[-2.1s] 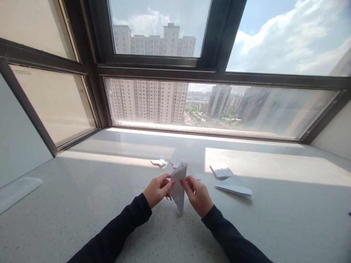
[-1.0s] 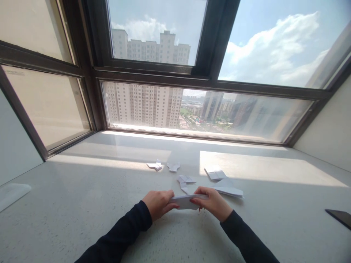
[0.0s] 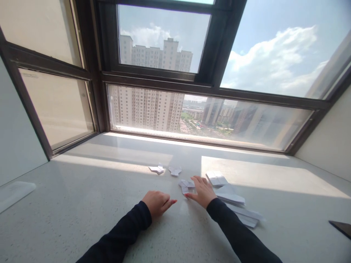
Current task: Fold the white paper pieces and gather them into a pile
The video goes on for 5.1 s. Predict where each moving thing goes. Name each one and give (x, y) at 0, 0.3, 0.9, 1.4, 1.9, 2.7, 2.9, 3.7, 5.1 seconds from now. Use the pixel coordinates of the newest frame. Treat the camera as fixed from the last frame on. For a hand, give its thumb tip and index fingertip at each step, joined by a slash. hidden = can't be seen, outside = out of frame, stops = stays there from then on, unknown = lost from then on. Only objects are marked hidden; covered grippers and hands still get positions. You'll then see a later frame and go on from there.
small angular folded white paper: (186, 186) (164, 188) (152, 175) (149, 172) (140, 170) (171, 180) (172, 182) (173, 186) (254, 222)
small angular folded white paper: (175, 171) (175, 171) (177, 171) (157, 173) (144, 170) (171, 181) (172, 183) (173, 186) (253, 222)
small angular folded white paper: (157, 169) (157, 169) (157, 169) (159, 168) (161, 166) (175, 185) (175, 186) (174, 187) (253, 222)
left hand: (176, 201)/(167, 207) (171, 193)/(168, 183) (153, 173)/(156, 172) (155, 172)/(158, 170) (143, 171)/(145, 167) (169, 188)/(174, 182) (167, 191)/(175, 181) (171, 187)/(167, 172) (174, 202)/(178, 195)
right hand: (188, 193)/(192, 181) (170, 189)/(168, 184) (175, 176)/(178, 171) (161, 167)/(161, 165) (162, 172)/(164, 172) (174, 187)/(175, 193) (173, 188)/(174, 191) (173, 192)/(175, 195) (248, 228)/(248, 229)

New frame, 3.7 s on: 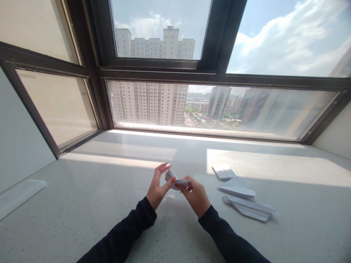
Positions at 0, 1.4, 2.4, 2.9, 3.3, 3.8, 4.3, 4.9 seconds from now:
small angular folded white paper: (175, 181) (264, 216) (268, 211) stops
small angular folded white paper: (176, 181) (264, 216) hidden hidden hidden hidden hidden hidden
small angular folded white paper: (178, 182) (265, 216) hidden hidden hidden hidden hidden hidden
left hand: (174, 182)/(170, 167) (178, 196)/(182, 190) (171, 180)/(170, 186) (174, 183)/(172, 187) stops
right hand: (176, 186)/(179, 189) (257, 222)/(257, 222) (168, 196)/(173, 200) (170, 198)/(173, 201) stops

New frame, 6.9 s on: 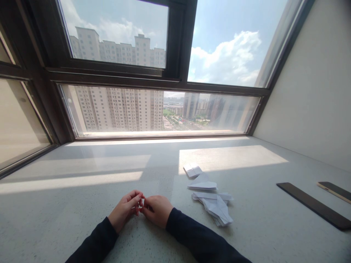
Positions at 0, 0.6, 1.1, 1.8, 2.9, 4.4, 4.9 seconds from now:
left hand: (144, 196)/(143, 199) (144, 196)/(143, 199) (145, 197)/(144, 199) (145, 196)/(144, 199) (145, 197)/(144, 200) (143, 194)/(144, 193) (142, 192)/(143, 190)
right hand: (142, 211)/(146, 213) (142, 211)/(145, 213) (141, 211)/(145, 214) (141, 211)/(145, 214) (142, 212)/(145, 214) (142, 211)/(145, 214) (152, 214)/(154, 205)

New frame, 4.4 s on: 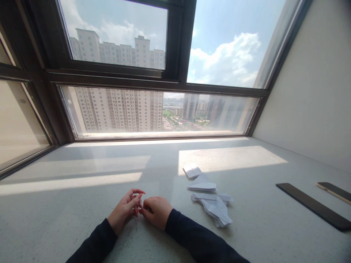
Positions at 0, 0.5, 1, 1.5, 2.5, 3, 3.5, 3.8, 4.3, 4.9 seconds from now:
square folded white paper: (192, 172) (192, 172) (192, 172) (192, 172) (192, 172) (192, 172) (192, 172) (143, 167) hidden hidden
triangular folded white paper: (202, 184) (202, 184) (194, 182) (144, 195) hidden hidden hidden hidden hidden hidden
left hand: (143, 195)/(143, 194) (142, 193)/(142, 191) (142, 194)/(142, 191) (142, 197)/(143, 192) (145, 199)/(140, 185) (130, 201)/(135, 188) (139, 197)/(141, 192) (132, 189)/(131, 181) (134, 190)/(133, 181) (135, 193)/(132, 179)
right hand: (141, 212)/(144, 215) (152, 215)/(154, 206) (196, 194)/(196, 177) (145, 201)/(145, 188) (167, 174)/(170, 165) (149, 195)/(150, 185) (154, 187)/(150, 181) (143, 176)/(144, 167) (159, 213)/(159, 185) (162, 198)/(160, 188)

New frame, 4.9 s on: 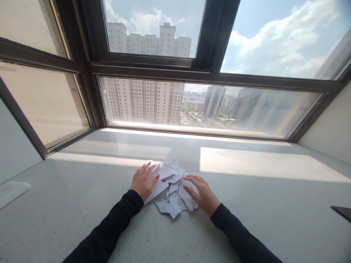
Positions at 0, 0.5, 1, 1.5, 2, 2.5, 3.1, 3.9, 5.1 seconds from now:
triangular folded white paper: hidden hidden hidden hidden hidden hidden (186, 173) (176, 181) (184, 173)
triangular folded white paper: hidden hidden hidden hidden hidden (154, 168) (152, 165) (161, 170) (184, 172)
left hand: (159, 179)/(156, 166) (161, 180)/(159, 166) (160, 180)/(159, 175) (167, 206)/(167, 174) (157, 173)/(155, 167) (160, 187)/(148, 187) (158, 175)/(159, 170) (164, 172)/(163, 164) (156, 176)/(149, 175)
right hand: (185, 189)/(182, 180) (178, 180)/(178, 167) (175, 203)/(174, 179) (180, 196)/(183, 172) (172, 222)/(169, 186) (171, 210)/(167, 191) (182, 181)/(181, 182) (174, 189)/(173, 195) (179, 184)/(179, 188)

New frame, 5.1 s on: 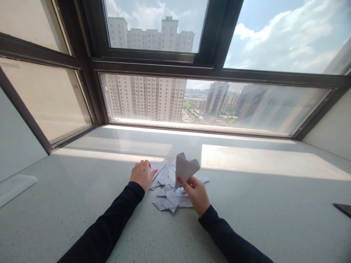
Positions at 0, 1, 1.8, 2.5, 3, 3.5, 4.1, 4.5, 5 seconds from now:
triangular folded white paper: (185, 168) (182, 169) (153, 159) (190, 164) (222, 170) stops
triangular folded white paper: (185, 168) (181, 168) (153, 159) (188, 164) (222, 170) stops
long folded white paper: (185, 202) (185, 202) (185, 202) (185, 202) (185, 202) (194, 195) (186, 174) (176, 182) (180, 195)
long folded white paper: hidden hidden hidden (165, 180) (164, 178) (156, 155) (152, 153) (175, 181) (182, 195)
left hand: (157, 171)/(150, 170) (178, 186)/(181, 185) (155, 162)/(157, 164) (161, 171)/(161, 172) (164, 181)/(157, 178) (153, 163)/(152, 157) (147, 158)/(147, 150) (167, 177)/(172, 170) (164, 174)/(166, 172)
right hand: (180, 179)/(180, 184) (179, 182)/(180, 184) (191, 173)/(190, 165) unknown

